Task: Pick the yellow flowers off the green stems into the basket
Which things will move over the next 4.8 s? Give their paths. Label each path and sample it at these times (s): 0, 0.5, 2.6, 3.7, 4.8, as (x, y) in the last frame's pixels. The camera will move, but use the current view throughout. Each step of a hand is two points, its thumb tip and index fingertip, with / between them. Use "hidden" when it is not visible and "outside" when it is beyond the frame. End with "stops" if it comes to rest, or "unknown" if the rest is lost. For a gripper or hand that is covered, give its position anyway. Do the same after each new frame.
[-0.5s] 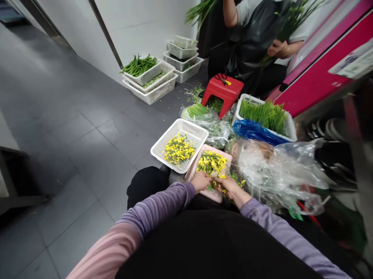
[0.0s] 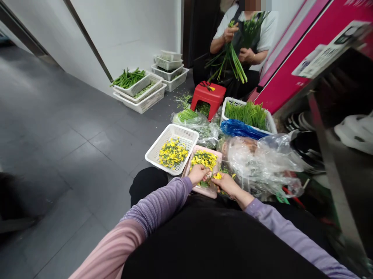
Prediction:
bunch of yellow flower sprigs: (217, 177) (212, 179) (249, 158) (235, 168) (233, 174)
left hand: (210, 171)/(208, 175) (211, 177)/(206, 179) (205, 159)/(202, 158) (231, 168)/(226, 172) (228, 167)/(229, 169)
right hand: (210, 181)/(211, 180) (211, 183)/(209, 182) (244, 151)/(246, 151) (229, 161)/(229, 162) (228, 177)/(225, 175)

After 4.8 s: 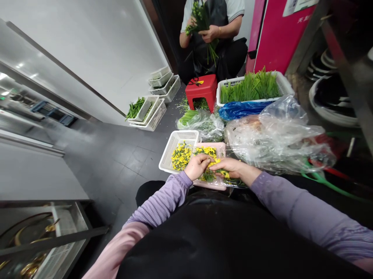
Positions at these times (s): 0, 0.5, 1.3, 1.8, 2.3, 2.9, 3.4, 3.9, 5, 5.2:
bunch of yellow flower sprigs: (217, 164) (220, 162) (234, 144) (233, 146) (216, 152) (215, 156) (215, 157) (221, 154) (225, 158) (219, 160)
left hand: (209, 159)/(212, 160) (213, 166)/(211, 170) (214, 153)/(214, 148) (210, 150)/(210, 149) (205, 149)/(203, 148) (212, 149)/(212, 151) (205, 146)/(208, 151) (211, 151)/(213, 158) (213, 164)/(212, 166) (214, 166)/(213, 170)
right hand: (210, 169)/(210, 167) (212, 161)/(212, 162) (230, 139)/(229, 137) (226, 142)/(227, 141) (212, 156)/(211, 150) (210, 158)/(212, 158) (210, 158)/(211, 156) (212, 154)/(214, 154) (214, 153)/(217, 155) (211, 162)/(212, 161)

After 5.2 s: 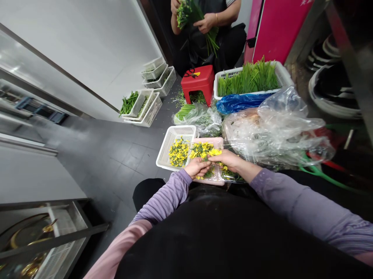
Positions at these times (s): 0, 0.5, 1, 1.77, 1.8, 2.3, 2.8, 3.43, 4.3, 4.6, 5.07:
bunch of yellow flower sprigs: (217, 157) (219, 156) (218, 158) (214, 159) (214, 159) (215, 155) (215, 158) (207, 165) (218, 158) (220, 159) (214, 161)
left hand: (212, 163)/(211, 167) (209, 161)/(211, 164) (210, 161)/(209, 165) (211, 166)/(211, 158) (212, 166)/(211, 158) (208, 157)/(206, 158) (210, 163)/(205, 165) (203, 151)/(208, 167) (211, 163)/(211, 166) (198, 155)/(199, 157) (203, 150)/(203, 152)
right hand: (209, 159)/(210, 158) (211, 156)/(215, 156) (210, 156)/(211, 156) (206, 164)/(208, 162) (206, 164)/(208, 161) (209, 160)/(209, 157) (212, 163)/(210, 159) (207, 170)/(205, 169) (209, 158)/(210, 158) (211, 158)/(212, 156) (208, 164)/(208, 161)

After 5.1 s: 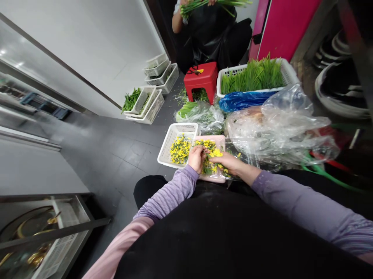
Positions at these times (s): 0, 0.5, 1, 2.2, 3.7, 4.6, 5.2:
bunch of yellow flower sprigs: (216, 158) (221, 154) (228, 146) (218, 151) (228, 140) (218, 146) (224, 148)
left hand: (205, 147)/(205, 149) (210, 157)/(207, 155) (211, 157)/(209, 156) (215, 155)/(214, 156) (212, 152)/(209, 154) (212, 149)/(209, 151) (213, 150)/(214, 152)
right hand: (210, 161)/(209, 158) (213, 153)/(213, 151) (220, 143)/(220, 142) (215, 160)/(212, 156) (221, 144)/(220, 140) (213, 152)/(212, 149) (215, 147)/(215, 147)

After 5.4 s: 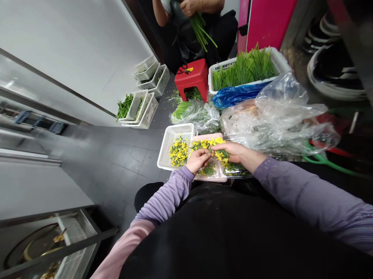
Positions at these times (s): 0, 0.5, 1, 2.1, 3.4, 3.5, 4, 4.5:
left hand: (212, 154)/(212, 157) (208, 162)/(204, 166) (208, 163)/(205, 167) (209, 155)/(208, 157) (211, 157)/(209, 158) (210, 157)/(209, 157) (210, 155)/(209, 155) (205, 161)/(204, 165)
right hand: (211, 150)/(211, 150) (214, 143)/(213, 142) (213, 149)/(211, 144) (213, 159)/(206, 154) (208, 152)/(207, 149) (208, 151)/(207, 149) (210, 149)/(209, 148) (211, 149)/(211, 146)

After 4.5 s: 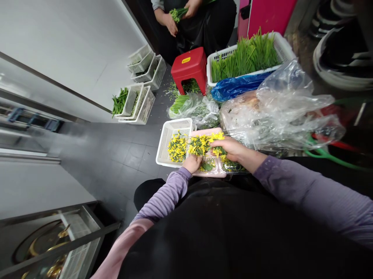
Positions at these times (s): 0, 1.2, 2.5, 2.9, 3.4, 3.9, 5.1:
bunch of yellow flower sprigs: (218, 144) (216, 146) (214, 146) (216, 148) (217, 146) (217, 148) (212, 152)
left hand: (203, 158)/(202, 162) (204, 155)/(204, 156) (210, 155)/(207, 155) (208, 150)/(206, 149) (203, 156)/(206, 153) (198, 152)/(199, 150) (209, 161)/(207, 163)
right hand: (210, 146)/(210, 143) (208, 153)/(204, 148) (207, 153)/(204, 148) (207, 147)/(204, 147) (212, 148)/(206, 145) (212, 151)/(206, 149) (211, 164)/(212, 159)

